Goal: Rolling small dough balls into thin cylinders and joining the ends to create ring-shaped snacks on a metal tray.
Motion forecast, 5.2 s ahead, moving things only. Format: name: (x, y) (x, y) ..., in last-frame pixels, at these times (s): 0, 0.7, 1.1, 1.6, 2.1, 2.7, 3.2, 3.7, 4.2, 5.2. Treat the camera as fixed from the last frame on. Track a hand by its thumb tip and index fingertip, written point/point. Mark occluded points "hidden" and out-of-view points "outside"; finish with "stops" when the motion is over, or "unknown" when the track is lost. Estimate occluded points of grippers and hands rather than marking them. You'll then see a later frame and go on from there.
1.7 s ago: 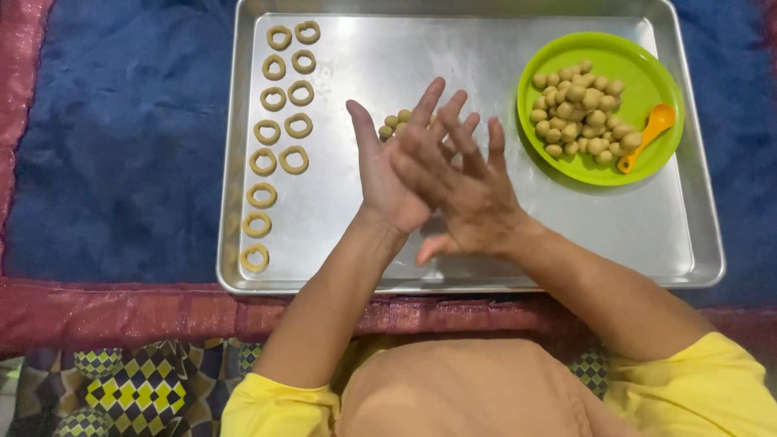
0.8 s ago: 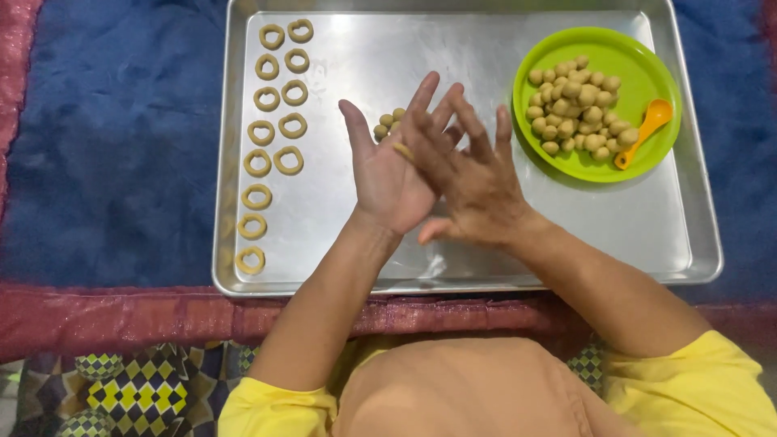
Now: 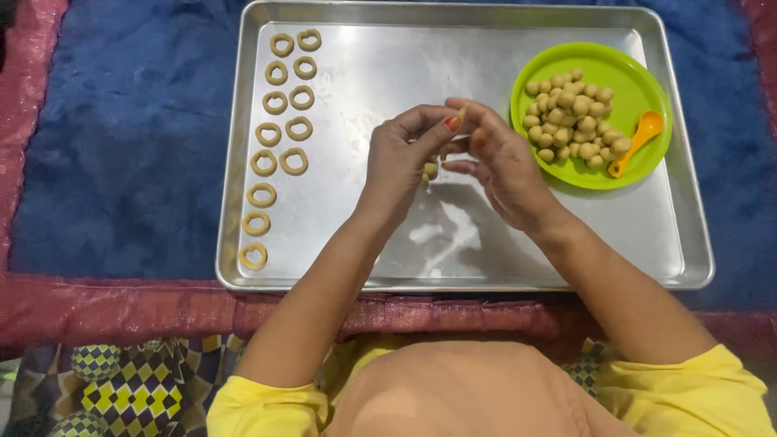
small tan dough piece: (460, 117) (308, 196) (304, 204) (298, 198) (292, 191) (289, 193) (286, 194) (286, 201) (303, 197) (303, 197)
left hand: (460, 122)/(460, 119) (290, 189)/(279, 195) (289, 187)/(284, 189) (275, 185)/(274, 183) (281, 181)/(281, 179) (359, 142)/(353, 129) (273, 185)/(267, 178) (281, 191)/(273, 185) (268, 167)/(260, 151) (373, 111)/(459, 76)
right hand: (475, 128)/(451, 98) (323, 182)/(305, 168) (312, 185)/(316, 188) (293, 179)/(290, 181) (400, 158)/(396, 161) (421, 169)/(421, 158) (308, 197)/(301, 190) (296, 192)/(298, 190) (378, 142)/(373, 154) (434, 277)/(422, 184)

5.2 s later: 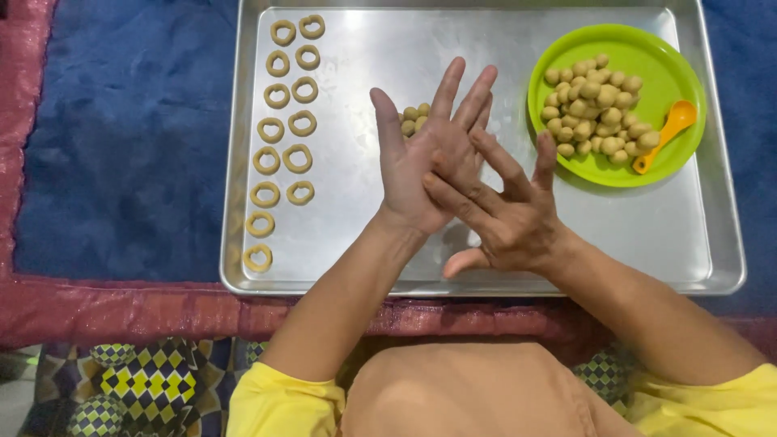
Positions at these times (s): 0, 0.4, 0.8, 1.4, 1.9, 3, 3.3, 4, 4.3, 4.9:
small tan dough piece: hidden (444, 152) (440, 149) (432, 154) (440, 152) (441, 155) (441, 155) hidden hidden (415, 173)
left hand: (372, 99)/(463, 60) (355, 115)/(461, 63) (357, 112)/(460, 70) (358, 112)/(462, 76) (362, 109)/(462, 83) (367, 110)/(466, 85) stops
right hand: (436, 272)/(423, 176) (447, 248)/(440, 139) (444, 228)/(438, 132) (430, 246)/(428, 140) (437, 237)/(432, 133) (432, 282)/(407, 181) (447, 237)/(431, 132) (433, 274)/(413, 170) (435, 259)/(417, 156) (430, 283)/(408, 180)

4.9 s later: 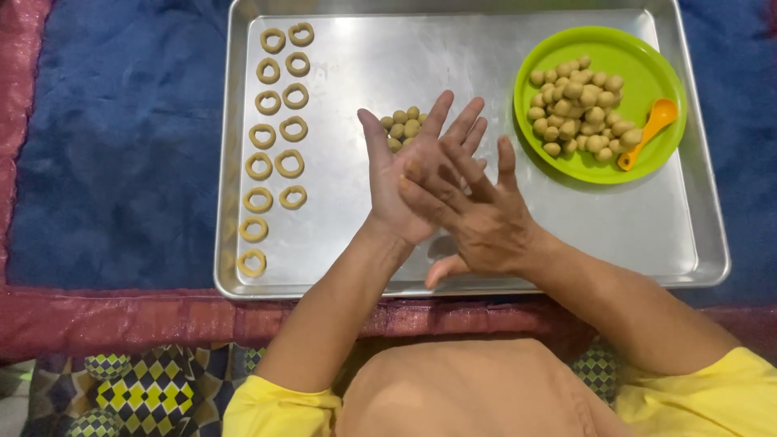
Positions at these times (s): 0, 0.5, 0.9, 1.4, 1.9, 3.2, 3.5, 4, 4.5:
small tan dough piece: (403, 178) (416, 166) (403, 178) (405, 174) (439, 175) (312, 234) (310, 234) (287, 233) (285, 225)
left hand: (353, 117)/(454, 91) (353, 119)/(453, 92) (355, 118)/(450, 90) (358, 119)/(452, 89) (374, 116)/(469, 88) (292, 225)/(279, 227) (292, 217)/(284, 220) (271, 219)/(270, 216) (278, 217)/(274, 214)
right hand: (421, 287)/(397, 186) (428, 258)/(411, 156) (421, 291)/(399, 186) (425, 274)/(405, 175) (457, 197)/(442, 120) (329, 206)/(322, 195) (315, 214)/(326, 213) (286, 210)/(291, 213) (374, 168)/(374, 174)

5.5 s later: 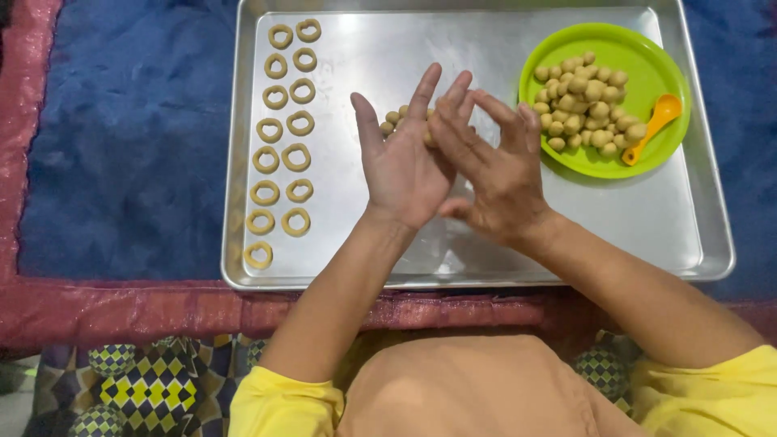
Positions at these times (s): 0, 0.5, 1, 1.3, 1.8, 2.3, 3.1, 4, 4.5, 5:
small tan dough piece: (430, 138) (431, 149) (419, 154) (409, 177) (415, 173) (421, 170) (428, 175) hidden hidden hidden
left hand: (350, 99)/(438, 65) (344, 115)/(443, 77) (346, 121)/(446, 79) (348, 118)/(452, 79) (353, 124)/(451, 86) (352, 122)/(451, 90) (356, 123)/(456, 95) stops
right hand: (439, 208)/(428, 122) (435, 233)/(428, 136) (423, 246)/(416, 147) (431, 267)/(403, 172) (420, 273)/(404, 179) (420, 253)/(418, 152) (431, 261)/(419, 161) (419, 276)/(401, 182) (421, 282)/(405, 184) (425, 265)/(414, 160)

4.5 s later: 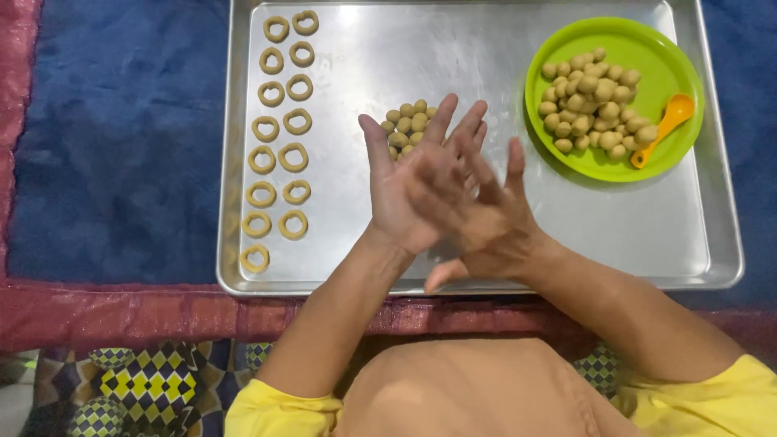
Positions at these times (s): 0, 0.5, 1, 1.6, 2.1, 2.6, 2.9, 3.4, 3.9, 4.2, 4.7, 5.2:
small tan dough piece: hidden hidden hidden (421, 169) (402, 190) (444, 181) (455, 148) (391, 178) (319, 251) (317, 250) (282, 264) (276, 266)
left hand: (357, 125)/(455, 97) (351, 123)/(456, 94) (354, 126)/(452, 100) (354, 122)/(458, 92) (357, 122)/(455, 92) (370, 118)/(474, 91) (401, 113)/(480, 100) (399, 157)/(391, 146) (307, 251)/(296, 256) (306, 244)/(294, 249) (275, 249)/(265, 252) (271, 254)/(266, 250)
right hand: (418, 287)/(401, 187) (422, 270)/(410, 161) (424, 307)/(396, 201) (432, 255)/(415, 149) (426, 300)/(398, 198) (477, 203)/(451, 108) (447, 145)/(451, 143) (395, 188)/(394, 151) (340, 234)/(319, 227) (334, 227)/(345, 225) (291, 239)/(293, 246) (284, 240)/(280, 244)

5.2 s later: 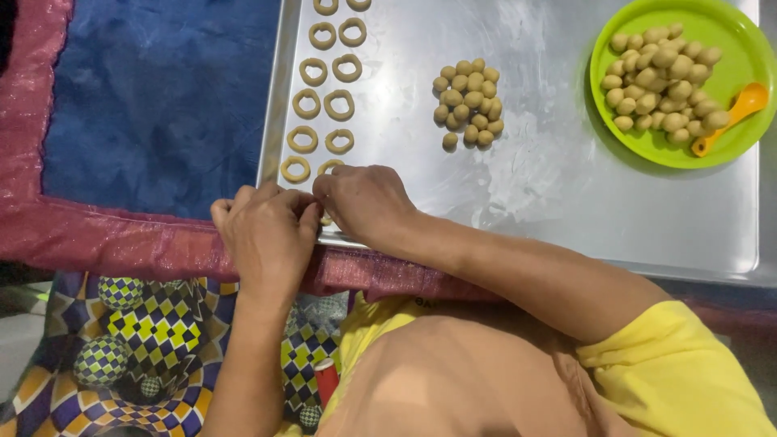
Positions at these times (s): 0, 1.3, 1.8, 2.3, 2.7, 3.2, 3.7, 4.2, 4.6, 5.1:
small tan dough piece: hidden hidden hidden (472, 123) (493, 112) (482, 112) (480, 108) (458, 134) (502, 122) (482, 109)
left hand: (315, 209)/(310, 205) (385, 52)/(483, 22) (399, 29)/outside (405, 46)/outside (413, 51)/(515, 5) (413, 56)/(511, 17) (416, 57)/(514, 27) (412, 53)/(513, 33) (414, 51)/(524, 33) (411, 54)/(519, 31)
right hand: (331, 196)/(326, 200) (454, 250)/(439, 138) (459, 240)/(451, 123) (463, 248)/(453, 140) (502, 208)/(485, 99) (477, 221)/(483, 102) (480, 214)/(482, 97) (463, 249)/(451, 142) (527, 172)/(514, 63) (483, 210)/(479, 95)

